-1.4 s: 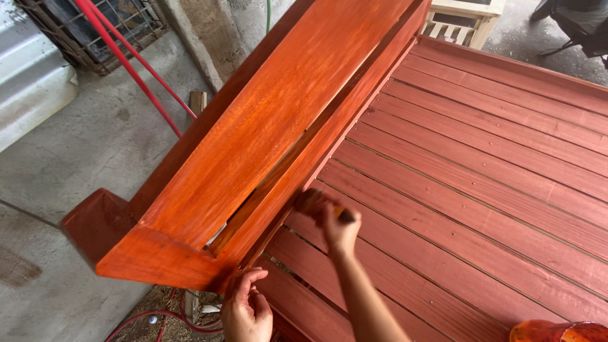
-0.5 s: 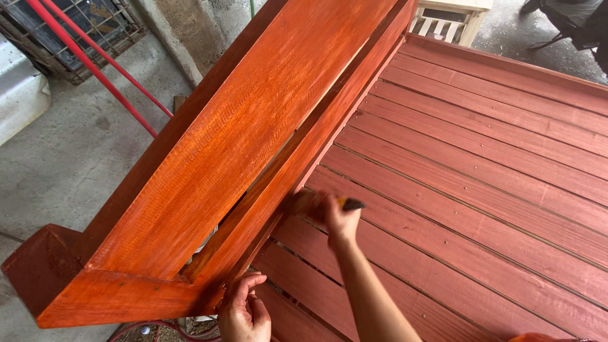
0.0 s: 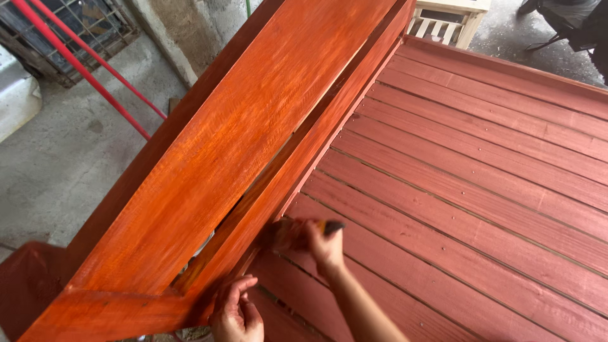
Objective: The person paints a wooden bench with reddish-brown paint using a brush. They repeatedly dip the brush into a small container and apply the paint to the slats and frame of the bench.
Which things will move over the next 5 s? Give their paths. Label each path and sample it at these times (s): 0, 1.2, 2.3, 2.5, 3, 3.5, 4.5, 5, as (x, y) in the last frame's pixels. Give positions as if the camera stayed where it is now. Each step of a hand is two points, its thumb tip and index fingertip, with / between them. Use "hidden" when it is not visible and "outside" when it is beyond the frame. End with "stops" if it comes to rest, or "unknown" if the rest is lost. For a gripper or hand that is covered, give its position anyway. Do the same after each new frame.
paintbrush with yellow and black handle: (304, 232) (353, 149) (272, 276) (301, 226) (309, 235) (298, 263) (268, 287) (269, 275)
left hand: (241, 305)/(252, 281) (289, 255)/(285, 227) (219, 319)/(229, 292) (234, 308)/(240, 281) (220, 322)/(230, 296) (212, 329)/(221, 304) (213, 333)/(215, 306) (208, 335)/(208, 312)
right hand: (304, 224)/(298, 225) (355, 136)/(352, 136) (275, 263)/(272, 265) (305, 210)/(296, 209) (315, 227)/(311, 221) (298, 256)/(293, 250) (270, 278)/(266, 269) (267, 270)/(265, 264)

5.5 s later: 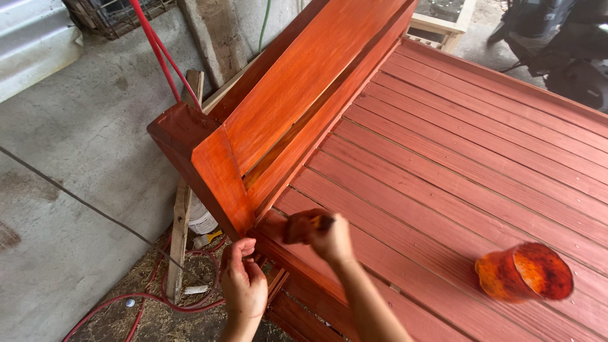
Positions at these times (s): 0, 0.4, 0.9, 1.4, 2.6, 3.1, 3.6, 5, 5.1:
paintbrush with yellow and black handle: (307, 225) (449, 256) (568, 287) (522, 270) (394, 202) (422, 195) (394, 188) (419, 204) (402, 214)
paint-stained plastic cup: (525, 273) (525, 273) (516, 282) (492, 267) (375, 209) (375, 191) (369, 191) (364, 180) (367, 180)
left hand: (248, 262)/(251, 243) (349, 260)/(351, 239) (521, 325)/(501, 246) (508, 290)/(488, 239) (386, 214)/(358, 182) (386, 210)/(361, 176) (385, 208)/(355, 173) (361, 212)/(339, 177) (334, 218)/(326, 196)
right hand: (300, 218)/(300, 215) (457, 252)/(452, 245) (560, 282)/(570, 276) (512, 274)/(509, 258) (392, 204)/(389, 192) (423, 190)/(420, 186) (397, 183)/(395, 179) (446, 208)/(431, 198) (423, 211)/(413, 205)

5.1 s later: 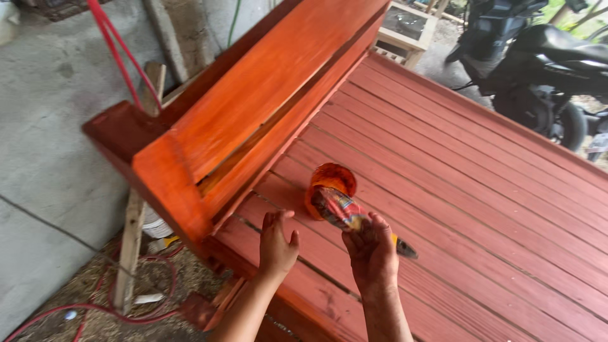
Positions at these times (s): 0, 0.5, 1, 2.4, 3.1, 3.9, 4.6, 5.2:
paintbrush with yellow and black handle: (361, 223) (284, 252) (323, 292) (254, 234) (267, 220) (286, 249) (254, 237) (254, 225)
left hand: (298, 226)/(290, 205) (212, 263)/(221, 246) (205, 265)/(214, 247) (202, 262)/(209, 243) (205, 259)/(213, 238) (214, 252)/(220, 231) (201, 265)/(207, 243) (194, 263)/(200, 240)
right hand: (381, 221)/(372, 216) (277, 247)/(278, 239) (314, 288)/(316, 275) (243, 235)/(241, 228) (258, 223)/(257, 211) (275, 250)/(273, 237) (248, 238)/(248, 226) (246, 231)/(237, 222)

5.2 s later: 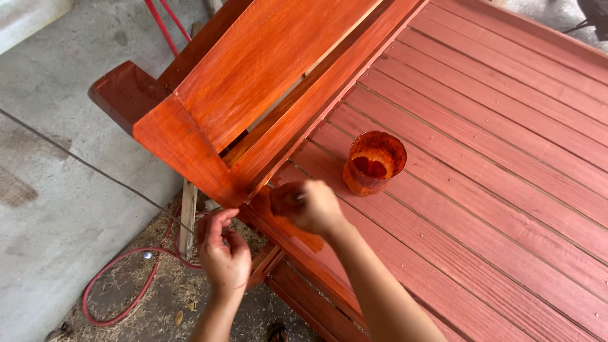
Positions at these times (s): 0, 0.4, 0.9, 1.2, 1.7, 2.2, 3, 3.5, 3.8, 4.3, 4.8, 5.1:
paintbrush with yellow and black handle: (290, 199) (278, 205) (267, 208) (309, 188) (314, 231) outside (335, 235) outside outside (385, 284) (370, 249) (353, 248)
left hand: (229, 233)/(233, 212) (238, 231)/(243, 212) (236, 225)/(241, 206) (231, 223)/(238, 203) (256, 219)/(265, 200) (310, 238)/(324, 222) (279, 228)/(293, 211) (347, 263)/(366, 251) (370, 280)/(390, 267) (290, 223)/(305, 207) (273, 208)/(285, 193) (274, 206)/(287, 189)
right hand: (281, 205)/(272, 195) (262, 214)/(267, 192) (252, 218)/(251, 188) (294, 189)/(298, 166) (300, 236)/(303, 217) outside (323, 230)/(331, 221) outside outside (373, 274)/(375, 263) (352, 253)/(355, 236) (337, 249)/(340, 233)

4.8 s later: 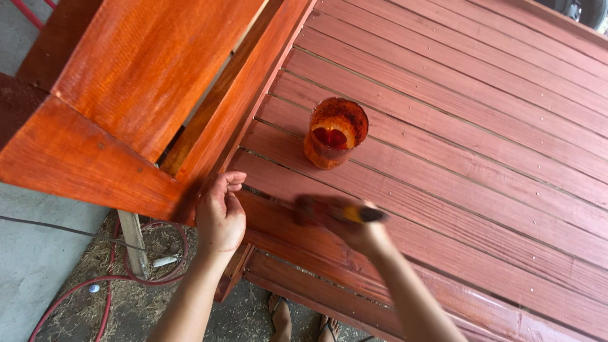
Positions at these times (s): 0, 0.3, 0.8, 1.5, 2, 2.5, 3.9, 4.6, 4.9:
paintbrush with yellow and black handle: (337, 212) (321, 215) (349, 234) (460, 288) (330, 232) (541, 324) (390, 264) (521, 322) (433, 281)
paint-stained plastic cup: (335, 133) (335, 133) (335, 133) (335, 133) (334, 130) (428, 178) (486, 216) stops
left hand: (229, 196)/(239, 176) (229, 193)/(240, 172) (227, 188)/(238, 165) (322, 177)/(286, 142) (343, 157)/(307, 118) (417, 202)/(386, 158) (357, 225)/(355, 189) (338, 254)/(330, 227) (322, 253)/(312, 229)
right hand: (321, 220)/(320, 203) (305, 220)/(305, 204) (329, 234)/(323, 217) (436, 288)/(429, 269) (325, 242)/(313, 225) (521, 328)/(507, 304) (378, 281)/(368, 258) (509, 335)/(491, 313) (427, 294)/(412, 279)

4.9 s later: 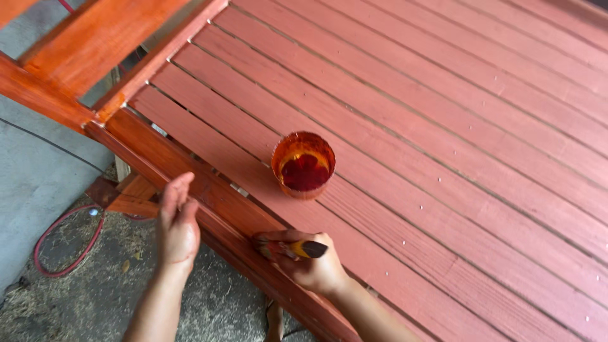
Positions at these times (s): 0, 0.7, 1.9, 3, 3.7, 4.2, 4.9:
paintbrush with yellow and black handle: (289, 248) (317, 162) (373, 161) (219, 180) (169, 146) (329, 264) (310, 256)
paint-stained plastic cup: (303, 165) (292, 158) (294, 159) (299, 162) stops
left hand: (197, 198)/(192, 173) (319, 202)/(293, 155) (310, 202)/(285, 154) (154, 206)/(145, 181) (135, 213)/(125, 185) (220, 226)/(220, 198) (238, 225)/(242, 196)
right hand: (278, 258)/(265, 240) (307, 176)/(299, 154) (354, 164)/(364, 135) (207, 187)/(199, 168) (154, 156)/(150, 141) (316, 282)/(303, 259) (300, 265)/(292, 249)

